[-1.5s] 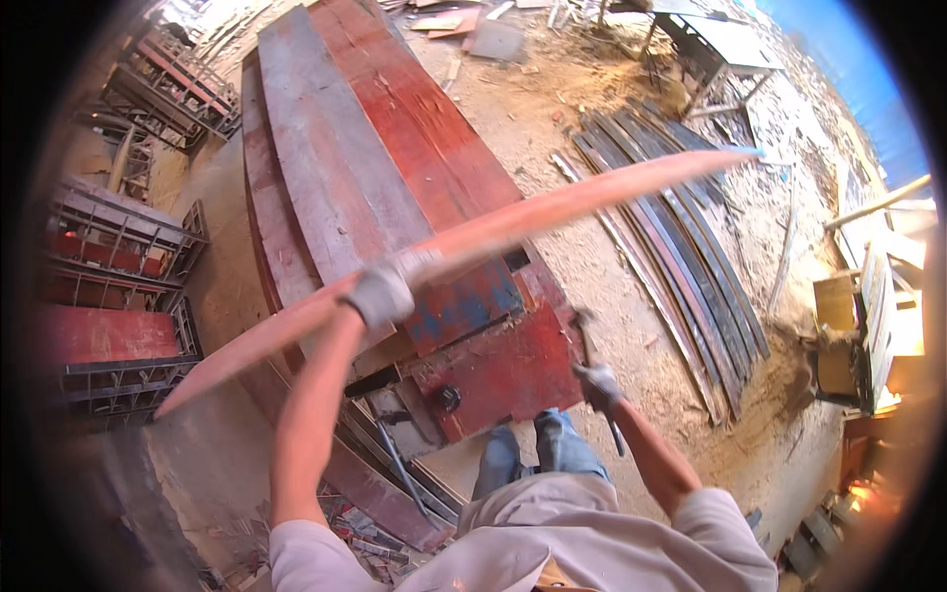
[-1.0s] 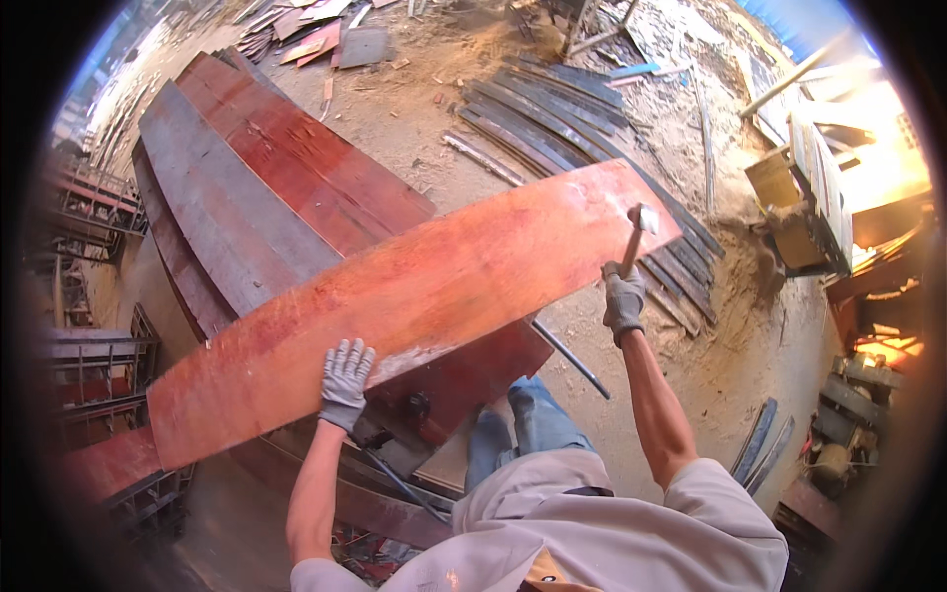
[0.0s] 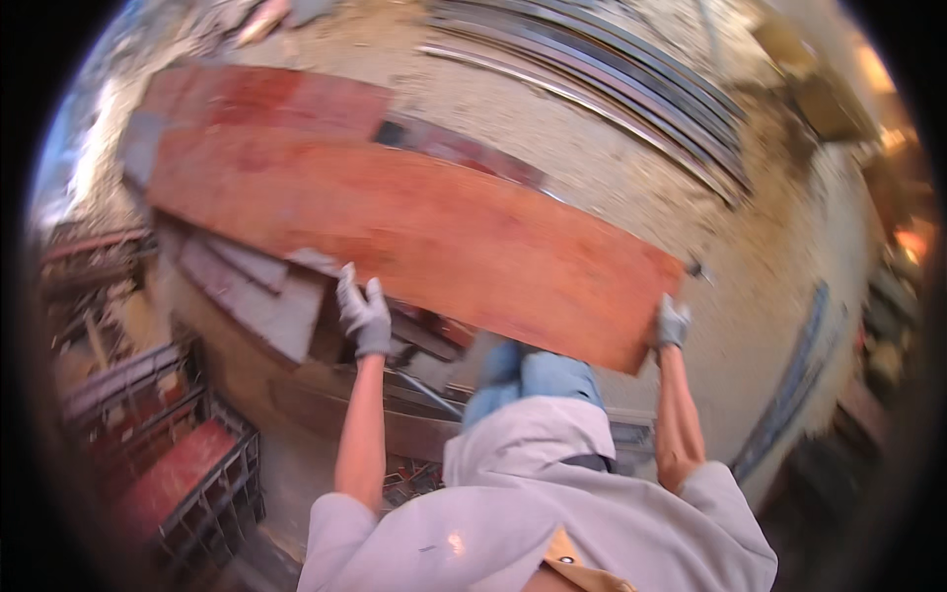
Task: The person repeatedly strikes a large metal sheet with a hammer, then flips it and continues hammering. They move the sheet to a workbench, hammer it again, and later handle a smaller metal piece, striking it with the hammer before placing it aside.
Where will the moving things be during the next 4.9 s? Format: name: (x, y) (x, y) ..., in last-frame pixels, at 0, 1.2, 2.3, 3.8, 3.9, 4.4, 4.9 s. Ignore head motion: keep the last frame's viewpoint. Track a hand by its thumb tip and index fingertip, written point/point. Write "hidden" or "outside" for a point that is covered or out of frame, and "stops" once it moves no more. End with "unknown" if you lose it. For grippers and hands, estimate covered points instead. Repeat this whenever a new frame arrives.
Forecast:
long orange-red board: (400, 229) (382, 252) (414, 273) (384, 266) (386, 280) (358, 360) outside
claw hammer with wooden handle: (687, 284) (577, 241) (613, 255) (604, 284) (602, 275) (677, 256) (653, 421)
left hand: (371, 287)/(346, 273) (534, 294)/(560, 276) (557, 300)/(561, 287) (555, 304)/(558, 299) (556, 313)/(561, 307) (543, 451)/(578, 400) outside
right hand: (662, 298)/(663, 308) (591, 271)/(596, 252) (619, 273)/(634, 272) (620, 298)/(626, 288) (622, 304)/(626, 292) (677, 303)/(677, 306) (666, 457)/(666, 414)

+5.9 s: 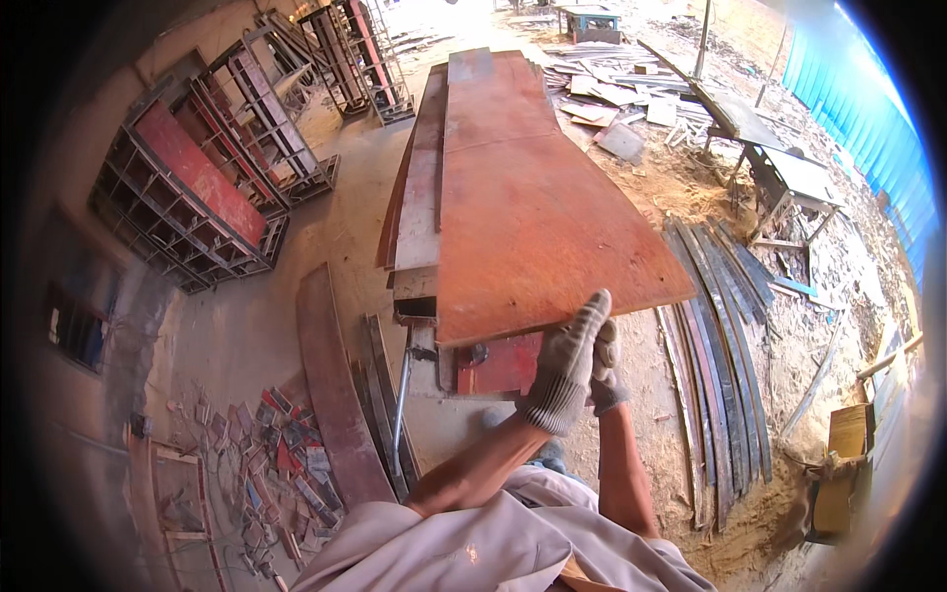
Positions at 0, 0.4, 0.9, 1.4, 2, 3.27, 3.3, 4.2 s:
long orange-red board: (518, 185) (536, 190) (574, 147) (578, 152) (581, 182) (498, 273) (498, 278) (500, 283)
claw hammer with wooden handle: (615, 322) (618, 325) (584, 275) (626, 278) (650, 325) (634, 440) (622, 444) (578, 352)
left hand: (592, 289)/(605, 335) (474, 354)/(532, 390) (538, 154)/(592, 223) (551, 175)/(596, 237) (565, 250)/(585, 303) (449, 432)/(463, 439) (447, 433)/(455, 443) (413, 414)/(415, 413)
right hand: (584, 328)/(580, 338) (597, 302)/(600, 326) (585, 309)/(595, 310) (637, 321)/(646, 328) (664, 364)/(680, 370) (609, 450)/(607, 456) (601, 454)/(600, 461) (569, 362)/(576, 367)

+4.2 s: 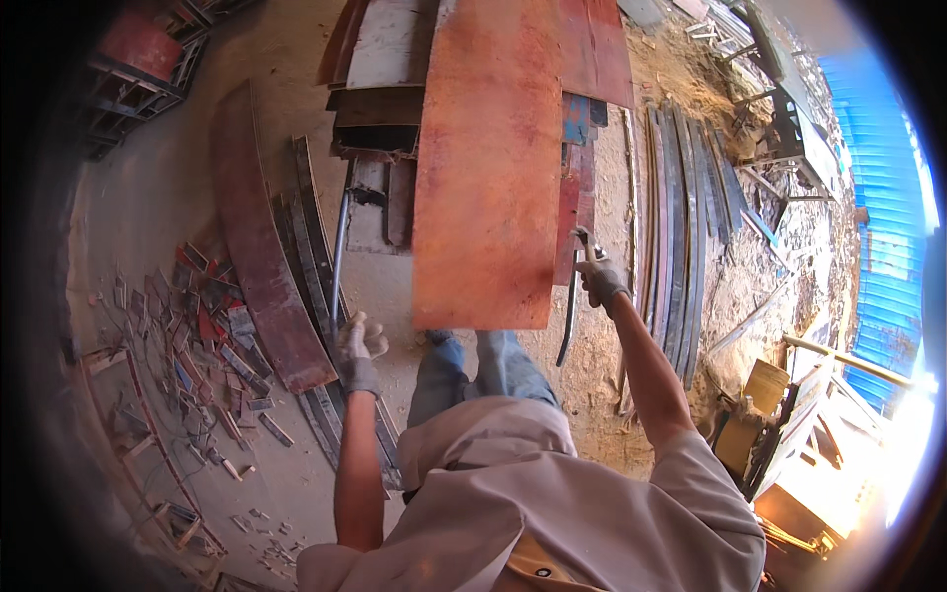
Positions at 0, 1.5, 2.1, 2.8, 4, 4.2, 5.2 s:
long orange-red board: (491, 133) (491, 133) (491, 133) (491, 133) (491, 133) (492, 110) (522, 71)
claw hammer with wooden handle: (589, 255) hidden (541, 234) stops
black tape measure: hidden (385, 160) (551, 191) (615, 211) (489, 240) (356, 197) (381, 91)
left hand: (358, 320)/(360, 316) (395, 201)/(385, 174) (502, 230)/(511, 228) (401, 197)/(397, 205) (444, 235)/(465, 243) (336, 183)/(350, 196) (398, 98)/(381, 90)
right hand: (576, 265)/(582, 273) (470, 227)/(486, 203) (527, 254)/(529, 220) (608, 236)/(610, 222) (526, 265)/(536, 230) (564, 261)/(568, 262) (603, 250)/(591, 286)

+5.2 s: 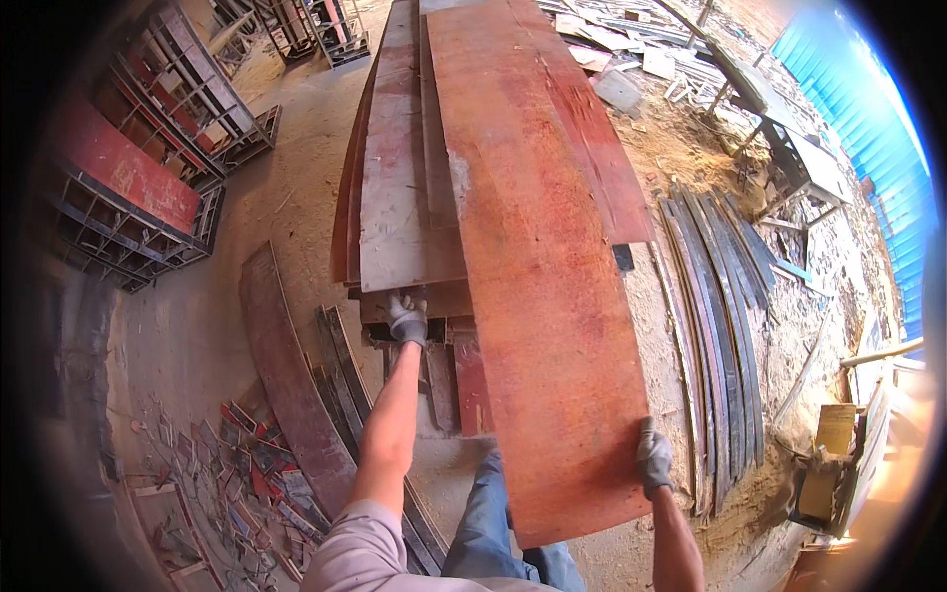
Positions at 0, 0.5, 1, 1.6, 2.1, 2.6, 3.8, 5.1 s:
long orange-red board: (533, 244) (681, 432) (681, 583) outside outside hidden hidden hidden
black tape measure: (404, 302) (427, 293) stops
left hand: (422, 299)/(404, 291) (566, 357)/(586, 375) (680, 531)/(686, 522) outside unknown
right hand: (648, 421)/(642, 451) outside unknown

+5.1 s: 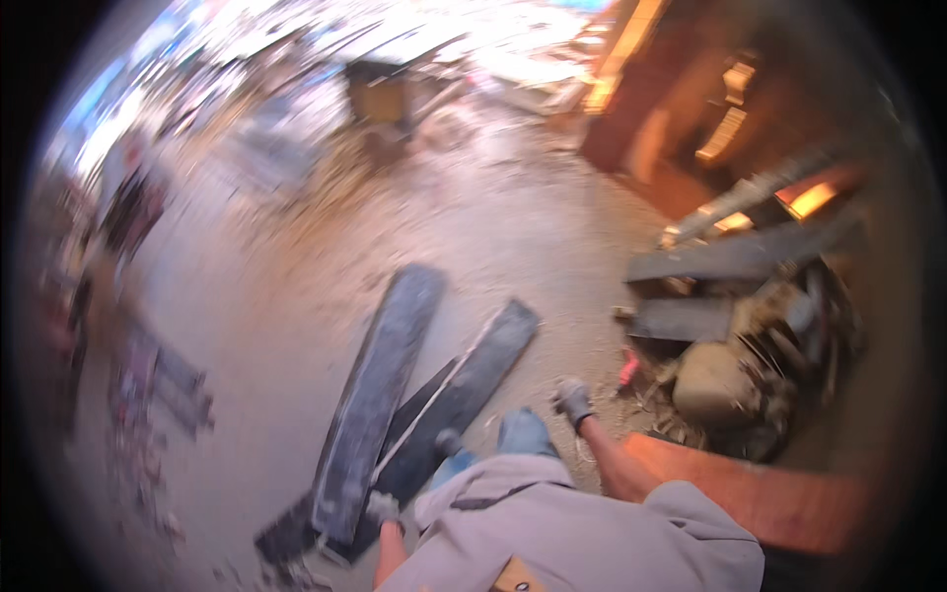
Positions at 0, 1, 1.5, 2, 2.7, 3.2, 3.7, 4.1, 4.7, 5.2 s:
black tape measure: hidden hidden (139, 188) (139, 188) (139, 188) (138, 189) (135, 177) (142, 155) (162, 132) (163, 132)
left hand: (393, 491)/(387, 492) (226, 368)/(230, 374) (148, 292)/(150, 290) (143, 265)/(145, 270) (122, 203)/(123, 205) (125, 195)/(126, 197) (129, 172)/(130, 173) (128, 156)/(128, 158) (134, 166)/(133, 168) (133, 166)/(132, 169)
right hand: (561, 382)/(559, 380) (244, 218)/(246, 221) (233, 219)/(235, 225) (154, 173)/(154, 177) (141, 173)/(143, 172) (132, 184)/(131, 184) (128, 171)/(130, 170) (137, 152)/(139, 148) (154, 131)/(156, 130) (155, 130)/(157, 129)

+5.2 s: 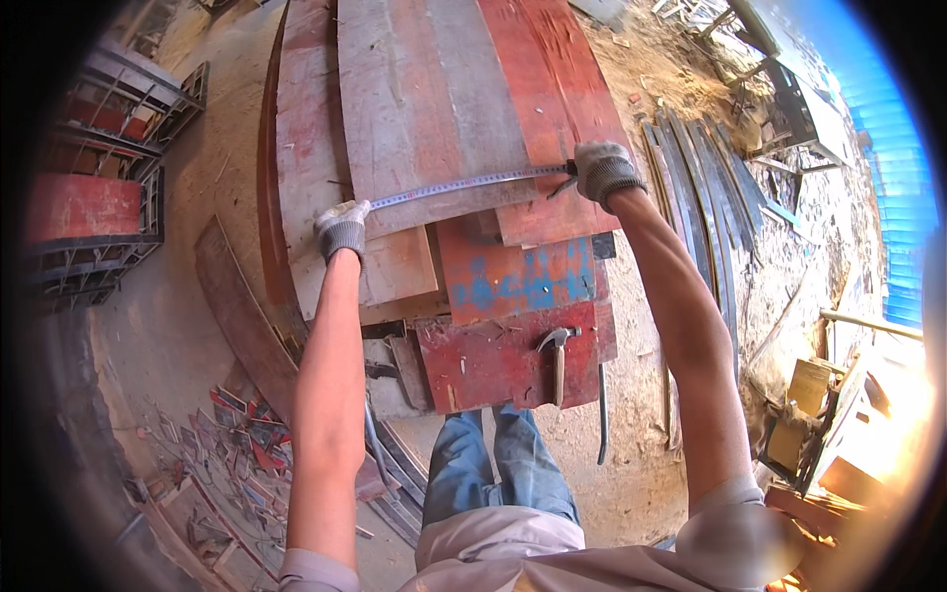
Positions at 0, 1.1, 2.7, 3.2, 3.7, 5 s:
black tape measure: (579, 167) (504, 282) stops
long grey board with red streak and orange back: (426, 81) (426, 81) (354, 199) (343, 210) (255, 290) (373, 461)
left hand: (367, 204)/(357, 206) (393, 290)/(399, 295) (407, 467)/(425, 452) (395, 473)/(415, 459) (340, 567)/(328, 557) outside
right hand: (580, 170)/(585, 165) (509, 225)/(549, 192) (291, 258)/(296, 253) (385, 206)/(402, 183) (384, 422)/(388, 429) (460, 466)/(436, 462)

